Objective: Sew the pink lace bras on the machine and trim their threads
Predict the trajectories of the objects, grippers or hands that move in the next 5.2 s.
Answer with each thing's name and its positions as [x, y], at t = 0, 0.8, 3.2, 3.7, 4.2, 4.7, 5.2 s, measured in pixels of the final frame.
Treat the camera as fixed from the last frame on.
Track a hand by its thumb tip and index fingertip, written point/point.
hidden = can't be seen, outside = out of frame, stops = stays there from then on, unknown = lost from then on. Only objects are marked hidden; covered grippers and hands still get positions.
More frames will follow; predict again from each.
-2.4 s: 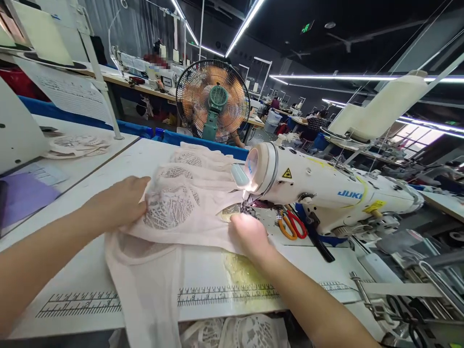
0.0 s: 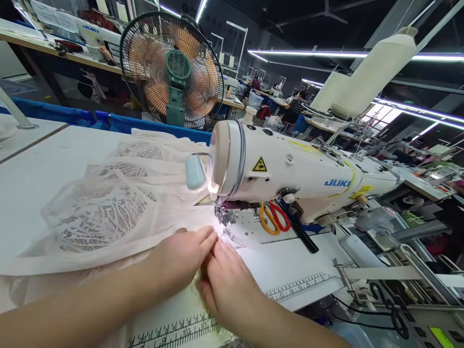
pink lace bra: [105, 227] [108, 226] [136, 240] [135, 242] [108, 226] [115, 223] [124, 211]
left hand: [202, 246]/[213, 239] [183, 240]/[206, 238] [184, 197]/[185, 186] [203, 197]/[197, 202] [201, 241]/[209, 228] [207, 233]/[211, 224] [210, 223]/[212, 216]
right hand: [199, 285]/[199, 247] [218, 287]/[211, 269] [214, 249]/[211, 253] [187, 266]/[191, 240] [206, 282]/[203, 258] [212, 278]/[208, 255] [209, 273]/[210, 247]

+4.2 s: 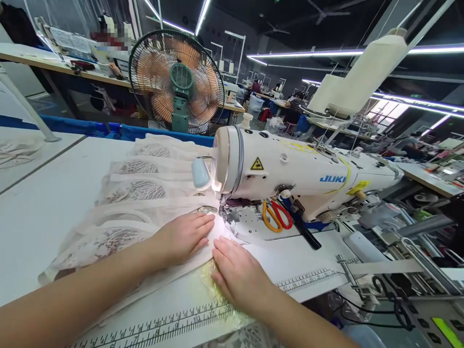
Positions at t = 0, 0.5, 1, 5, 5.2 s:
pink lace bra: [127, 224] [131, 222] [135, 213] [155, 173] [155, 173]
left hand: [207, 237]/[215, 226] [213, 230]/[217, 222] [216, 220]/[217, 215] [209, 257]/[211, 245] [209, 250]/[210, 237]
right hand: [214, 273]/[210, 252] [219, 270]/[215, 250] [216, 266]/[216, 242] [221, 267]/[214, 264] [232, 285]/[220, 273]

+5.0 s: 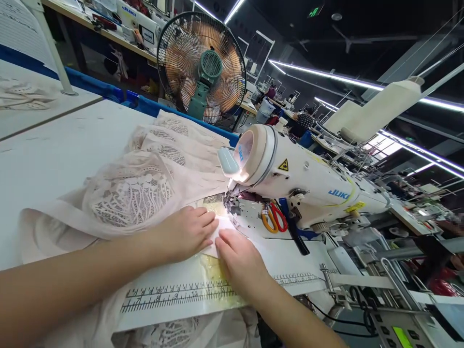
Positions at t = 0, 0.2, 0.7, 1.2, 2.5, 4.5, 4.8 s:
pink lace bra: [130, 211] [138, 210] [140, 196] [143, 191] [147, 186] [149, 210] [152, 195]
left hand: [212, 239]/[214, 229] [212, 233]/[214, 221] [219, 220]/[214, 214] [222, 210]/[219, 205] [209, 213]/[219, 215] [134, 162]/[125, 175] [213, 193]/[217, 194]
right hand: [222, 250]/[215, 247] [233, 267]/[223, 254] [231, 262]/[222, 249] [226, 258]/[218, 244] [223, 256]/[216, 242] [229, 238]/[221, 238] [212, 244]/[208, 234]

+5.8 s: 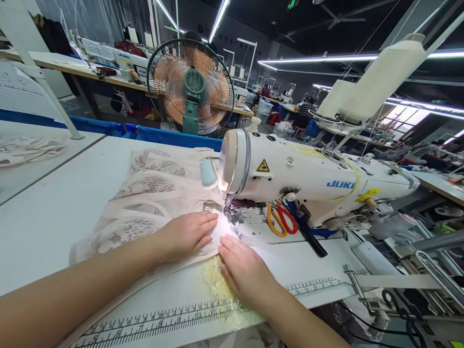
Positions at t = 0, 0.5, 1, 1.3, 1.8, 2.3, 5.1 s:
pink lace bra: [141, 211] [143, 208] [145, 207] [145, 204] [145, 202] [148, 201] [169, 170]
left hand: [210, 236]/[218, 223] [214, 234]/[221, 224] [215, 241]/[223, 224] [215, 240]/[224, 224] [215, 236]/[225, 222] [219, 238]/[226, 238] [63, 254]/[85, 233]
right hand: [224, 263]/[216, 250] [225, 262]/[218, 247] [225, 263]/[217, 249] [225, 262]/[218, 247] [225, 259]/[220, 245] [222, 253]/[221, 234] [218, 261]/[202, 254]

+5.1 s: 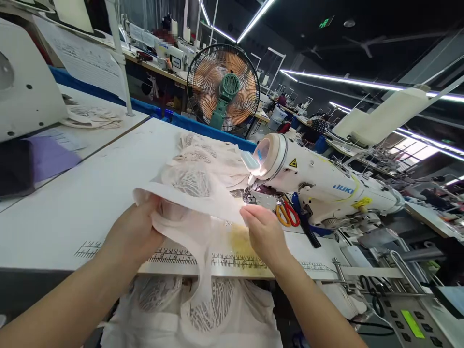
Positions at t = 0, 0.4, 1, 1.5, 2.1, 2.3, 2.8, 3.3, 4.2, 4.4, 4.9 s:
pink lace bra: [190, 203] [190, 193] [189, 193] [202, 196] [197, 183] [197, 183] [195, 184] [191, 183] stops
left hand: [167, 188]/[173, 180] [201, 207]/[216, 199] [226, 216]/[229, 220] [247, 198]/[243, 196] [245, 199]/[241, 205] [246, 200]/[241, 204] [243, 206]/[244, 209] [245, 208]/[246, 205] [243, 203]/[243, 204] stops
right hand: [250, 220]/[237, 214] [239, 232]/[234, 225] [251, 261]/[244, 248] [245, 243]/[243, 232] [245, 243]/[244, 228] [245, 244]/[244, 228] [245, 245]/[244, 228] [245, 244]/[244, 227] [240, 247]/[240, 230] stops

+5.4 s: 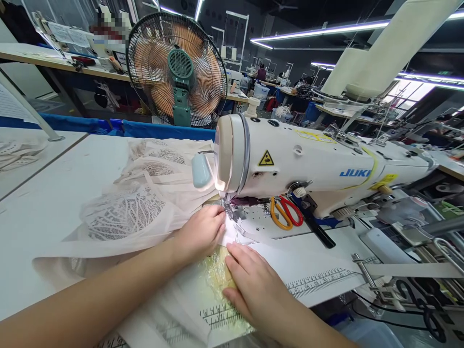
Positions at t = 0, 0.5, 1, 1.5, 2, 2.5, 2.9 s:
pink lace bra: [129, 232] [129, 231] [132, 229] [132, 228] [133, 219] [128, 219] [139, 247]
left hand: [224, 223]/[227, 221] [208, 249]/[223, 240] [209, 242]/[218, 240] [213, 241]/[223, 239] [211, 223]/[220, 220] [203, 217]/[211, 212] [84, 246]/[120, 227]
right hand: [225, 291]/[223, 262] [220, 282]/[215, 256] [229, 281]/[223, 264] [230, 280]/[223, 265] [229, 281]/[222, 265] [165, 346]/[170, 335] [235, 331]/[223, 340]

